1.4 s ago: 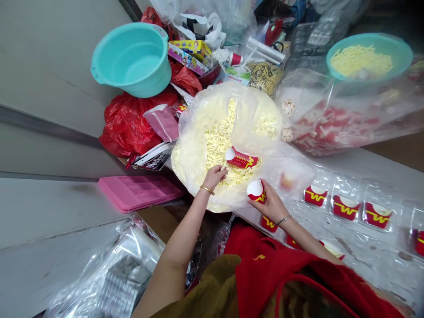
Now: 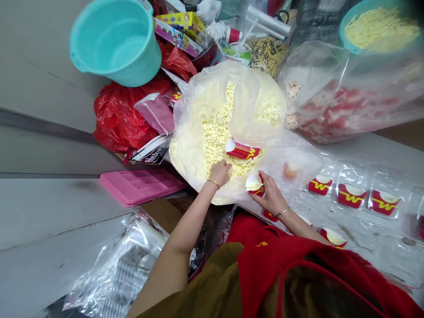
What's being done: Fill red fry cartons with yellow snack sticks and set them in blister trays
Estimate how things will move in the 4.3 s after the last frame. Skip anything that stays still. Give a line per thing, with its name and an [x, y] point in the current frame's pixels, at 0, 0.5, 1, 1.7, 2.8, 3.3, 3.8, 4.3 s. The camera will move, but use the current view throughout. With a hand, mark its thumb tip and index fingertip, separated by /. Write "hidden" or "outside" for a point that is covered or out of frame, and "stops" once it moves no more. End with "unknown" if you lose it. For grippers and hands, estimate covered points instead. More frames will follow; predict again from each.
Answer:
red fry carton: [255, 185] [256, 179] [248, 174] [258, 185] [261, 181] [268, 184] [310, 203] [391, 257]
left hand: [227, 173]/[232, 167] [223, 162]/[221, 161] [246, 172]/[245, 170] [252, 176]/[256, 176] [244, 167]/[242, 168] [270, 192]/[271, 188] [313, 216]/[320, 217] [389, 261]/[383, 260]
right hand: [251, 193]/[259, 172] [251, 188]/[260, 167] [245, 184]/[250, 163] [255, 192]/[259, 174] [256, 188]/[265, 169] [265, 191]/[266, 172] [307, 209]/[311, 193] [371, 274]/[378, 278]

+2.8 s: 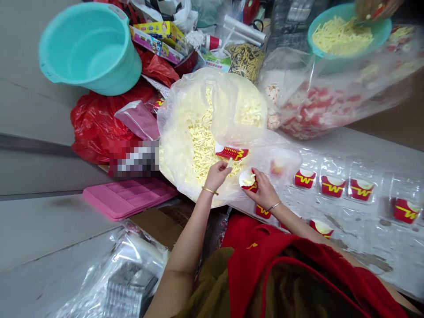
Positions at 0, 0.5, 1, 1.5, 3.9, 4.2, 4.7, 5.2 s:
red fry carton: [248, 181] [254, 183] [288, 195] [363, 239] [356, 240] [352, 239] stops
red fry carton: hidden hidden hidden hidden [207, 146] [264, 196] [258, 197] [240, 185]
left hand: [232, 169]/[230, 170] [257, 191]/[258, 188] [299, 211]/[305, 211] [371, 245]/[366, 245] [201, 149]/[199, 149] [250, 186]/[245, 185] [214, 176]/[216, 171] [216, 167]/[212, 168]
right hand: [245, 189]/[252, 169] [253, 190]/[252, 172] [294, 204]/[295, 188] [357, 259]/[364, 263] [342, 231]/[349, 222] [266, 211]/[280, 182] [249, 207]/[259, 183] [234, 196]/[244, 170]

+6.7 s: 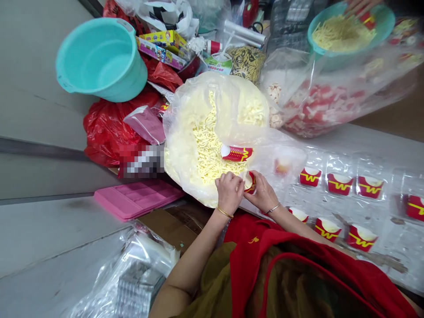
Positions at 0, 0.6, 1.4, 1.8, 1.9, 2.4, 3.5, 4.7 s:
red fry carton: [249, 182] [254, 184] [240, 176] [248, 182] [250, 182] [252, 180] [243, 174] [254, 179]
left hand: [245, 182]/[244, 184] [222, 178]/[220, 178] [238, 175]/[236, 175] [248, 183]/[249, 185] [248, 183]/[251, 185] [227, 170]/[227, 170] [239, 174]/[238, 171] [259, 193]/[258, 186]
right hand: [245, 190]/[249, 172] [250, 193]/[256, 174] [237, 184]/[241, 166] [245, 189]/[246, 173] [246, 189]/[248, 173] [248, 187]/[255, 170] [240, 182]/[246, 163] [255, 188]/[257, 170]

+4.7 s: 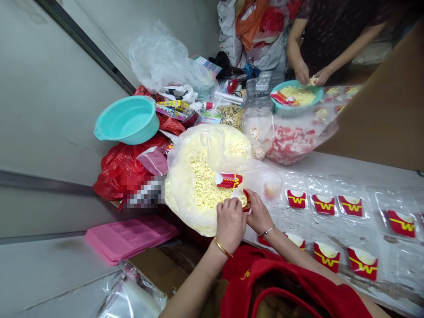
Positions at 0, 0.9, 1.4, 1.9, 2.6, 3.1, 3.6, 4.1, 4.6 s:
red fry carton: [244, 201] [389, 247] outside outside outside [413, 287] stops
red fry carton: hidden hidden hidden hidden hidden hidden hidden [211, 182] [233, 195]
left hand: [246, 211]/[245, 204] [387, 256]/[387, 260] outside outside [388, 249]/[396, 246] [227, 184]/[224, 184] [219, 177]/[218, 178] [204, 184]/[203, 186] [229, 195]/[226, 196]
right hand: [244, 208]/[244, 191] [381, 253]/[388, 239] outside outside outside [375, 274]/[375, 274] [330, 252]/[333, 252] [269, 225]/[269, 223] [238, 203]/[238, 182]

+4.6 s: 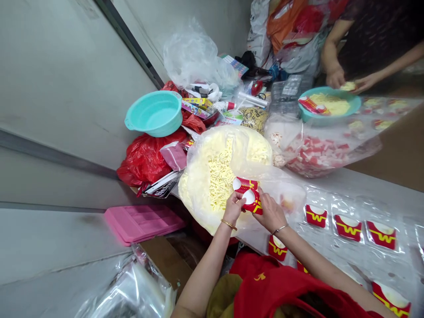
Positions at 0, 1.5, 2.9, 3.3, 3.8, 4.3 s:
red fry carton: [250, 201] [247, 209] [248, 206] [247, 205] [247, 207] [249, 209]
pinch of yellow snack sticks: hidden [220, 191] [234, 194] [238, 198] [239, 199] [244, 205]
left hand: [246, 199]/[242, 200] [223, 189]/[218, 193] [237, 196]/[236, 195] [241, 198]/[241, 200] [240, 198]/[241, 197] [249, 207]/[249, 200]
right hand: [254, 209]/[258, 188] [243, 217]/[249, 199] [245, 216]/[249, 198] [245, 215]/[249, 196] [244, 216]/[249, 196] [246, 217]/[248, 199]

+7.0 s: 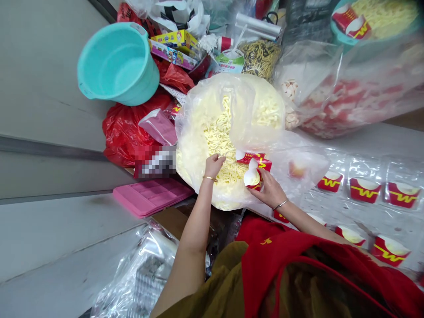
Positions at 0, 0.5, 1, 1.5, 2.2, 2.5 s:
red fry carton: [252, 178] [249, 181] [252, 179] [254, 177] [261, 179] [313, 187]
left hand: [225, 158]/[220, 164] [247, 181]/[240, 184] [247, 176]/[245, 183] [223, 155]/[224, 156] [264, 189]/[265, 180] [320, 192]/[313, 182]
right hand: [249, 188]/[255, 169] [248, 189]/[249, 169] [250, 188]/[254, 169] [251, 186]/[257, 167] [257, 188]/[259, 171] [296, 192]/[312, 174]

